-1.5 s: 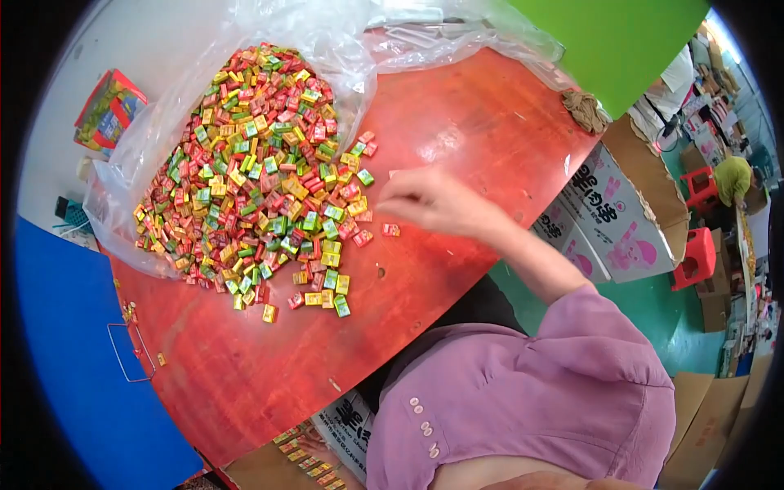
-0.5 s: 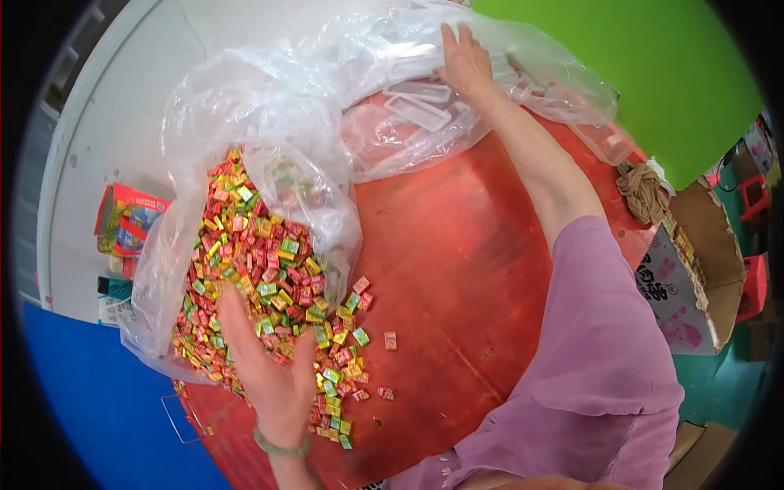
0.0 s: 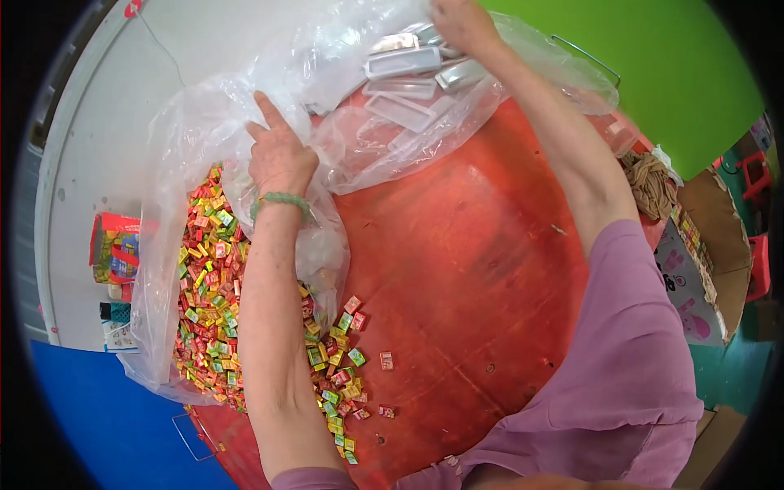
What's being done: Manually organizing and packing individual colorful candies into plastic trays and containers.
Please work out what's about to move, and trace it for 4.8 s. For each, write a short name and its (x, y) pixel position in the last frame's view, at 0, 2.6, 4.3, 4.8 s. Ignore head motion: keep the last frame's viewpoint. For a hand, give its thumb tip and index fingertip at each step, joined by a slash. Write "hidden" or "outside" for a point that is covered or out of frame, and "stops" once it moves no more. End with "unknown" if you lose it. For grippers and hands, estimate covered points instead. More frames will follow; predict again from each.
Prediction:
large clear plastic bag of trays: (423, 86) (410, 136) (389, 82) (381, 130)
left hand: (303, 147)/(265, 97) (216, 58)/(226, 56) (196, 29)/(217, 27) unknown

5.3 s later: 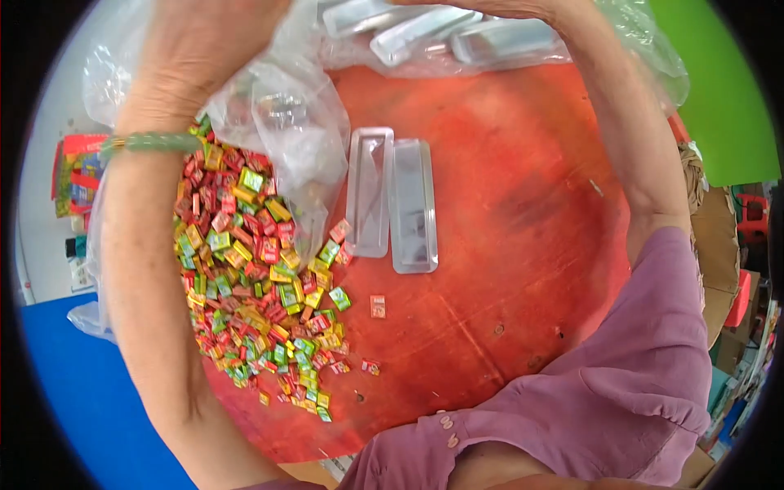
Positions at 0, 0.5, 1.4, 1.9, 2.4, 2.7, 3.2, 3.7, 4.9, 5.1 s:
large clear plastic bag of trays: (429, 34) (436, 10) outside outside outside outside outside outside (513, 65) (513, 65)
thin stack of clear plastic trays: (370, 192) (370, 192) (366, 159) (394, 159) (461, 167) (435, 98) outside hidden hidden hidden
small stack of clear plastic trays: (413, 206) (413, 206) (412, 187) (427, 186) (475, 190) outside hidden hidden hidden hidden
thick stack of clear plastic trays: hidden outside (527, 47) (546, 112) (581, 94) (591, 90) (517, 177) (440, 314) (439, 303) (437, 305)
left hand: outside (246, 52)/(229, 47) (444, 223)/(392, 146) (422, 198)/(395, 115) (465, 207)/(442, 114) (427, 7)/outside (512, 131)/(521, 123) (409, 278)/(434, 263) (423, 300)/(433, 252) (418, 300)/(431, 256)
right hand: outside outside (499, 18)/(494, 40) (546, 94)/(527, 102) (574, 78)/(561, 84) (584, 75)/(575, 77) (534, 119)/(483, 175) (530, 2)/outside outside outside

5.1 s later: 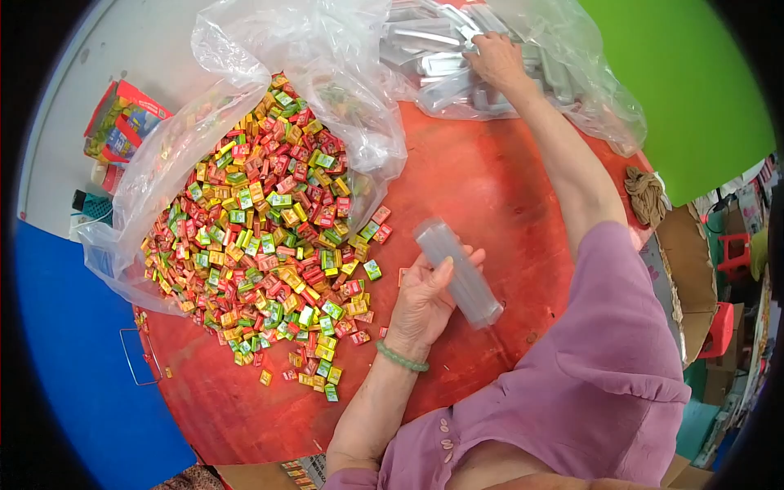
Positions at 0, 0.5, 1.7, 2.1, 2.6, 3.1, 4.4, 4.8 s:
thick stack of clear plastic trays: (458, 273) (447, 260) (454, 267) (458, 268) (461, 265) (491, 279) (477, 267) (478, 267)
single clear plastic tray: hidden hidden (477, 200) (456, 149) (504, 140) (533, 126) (541, 134) (541, 134)
single clear plastic tray: hidden hidden hidden hidden hidden hidden (561, 165) (560, 145)
left hand: (447, 262)/(455, 239) (445, 250)/(440, 229) (454, 261)/(446, 238) (452, 260)/(447, 235) (457, 261)/(452, 231) (488, 278)/(488, 248) (481, 271)/(475, 244) (481, 270)/(479, 244)
right hand: (471, 53)/(481, 46) (462, 270)/(465, 266) (493, 221)/(496, 226) (486, 160)/(478, 155) (533, 146)/(521, 137) (557, 130)/(548, 123) (592, 170)/(585, 164) (583, 156)/(573, 143)

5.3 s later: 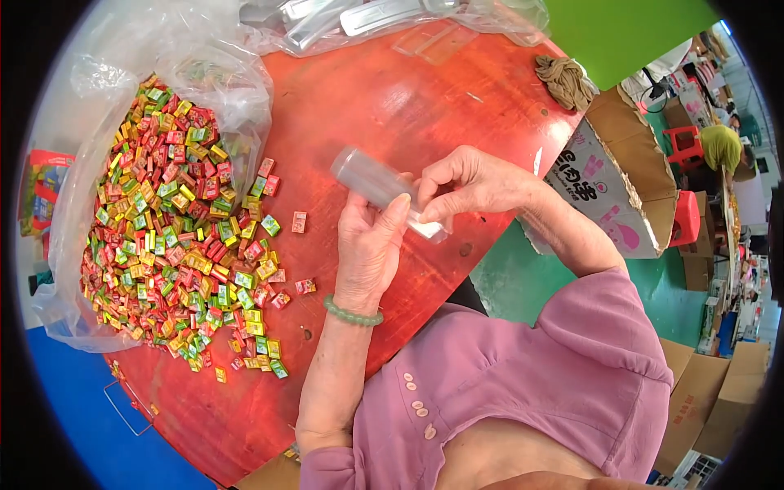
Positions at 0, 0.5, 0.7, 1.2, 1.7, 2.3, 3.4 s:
thick stack of clear plastic trays: (390, 194) (397, 196) (401, 196) (401, 197) (415, 204) (428, 212) (406, 203)
single clear plastic tray: hidden (458, 92) (474, 76) (476, 61) (478, 70) stops
crumpled brown cloth: (564, 82) (564, 82) (564, 82) (564, 82) (564, 82) (564, 82) (551, 71)
left hand: (401, 200)/(391, 172) (406, 199)/(396, 172) (406, 198)/(396, 172) (406, 198)/(396, 173) (426, 208)/(415, 180) (443, 218)/(436, 190) (412, 201)/(407, 176)
right hand: (425, 218)/(430, 218) (510, 104)/(498, 94) (518, 87)/(503, 75) (506, 69)/(490, 57) (437, 231)/(439, 225) (454, 229)/(445, 228) (551, 79)/(559, 65)

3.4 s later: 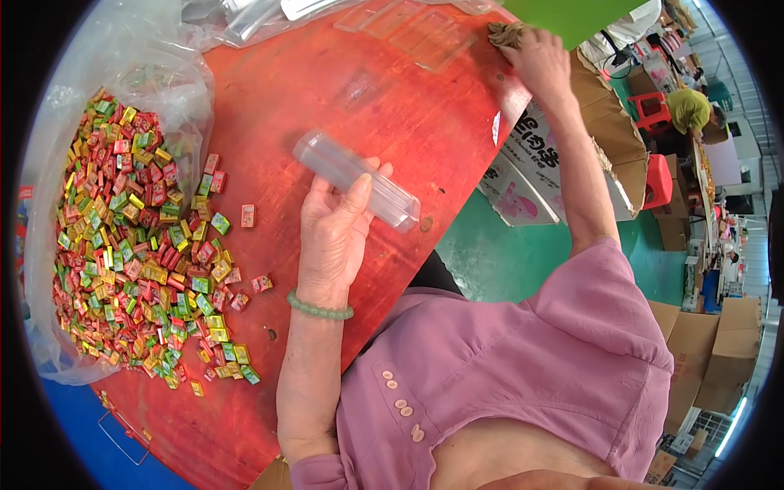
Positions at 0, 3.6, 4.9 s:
thick stack of clear plastic trays: (356, 181) (373, 183) (339, 174)
left hand: (362, 179)/(355, 153) (338, 190)/(373, 152) (358, 158)/(329, 131)
right hand: (507, 45)/(515, 31) (517, 138)/(516, 136) (362, 262)/(365, 265)

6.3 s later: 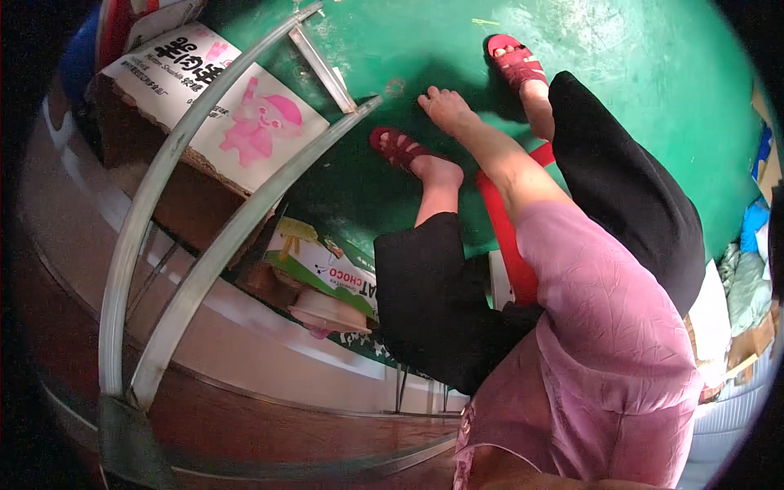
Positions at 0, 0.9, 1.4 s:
left hand: (409, 148)/(422, 142) (359, 470)/(352, 486) outside/(320, 485)
right hand: (433, 110)/(427, 102) (417, 142)/(421, 144) (421, 152)/(417, 148)

